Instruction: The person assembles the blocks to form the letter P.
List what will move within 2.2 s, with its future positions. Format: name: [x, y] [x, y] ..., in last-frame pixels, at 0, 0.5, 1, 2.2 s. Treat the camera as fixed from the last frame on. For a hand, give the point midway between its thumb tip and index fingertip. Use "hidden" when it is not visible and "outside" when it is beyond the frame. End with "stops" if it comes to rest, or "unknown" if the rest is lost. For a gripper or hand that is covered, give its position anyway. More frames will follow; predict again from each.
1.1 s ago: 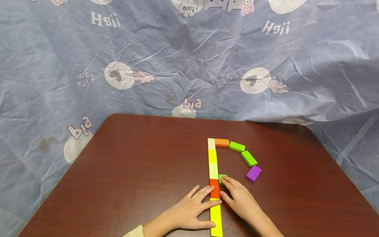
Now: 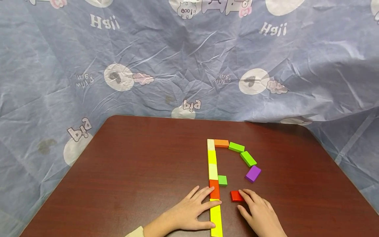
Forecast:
red rectangular block: [239, 196] [239, 186] [235, 178] [236, 178]
right hand: [243, 199] [238, 193] [234, 184] [252, 179]

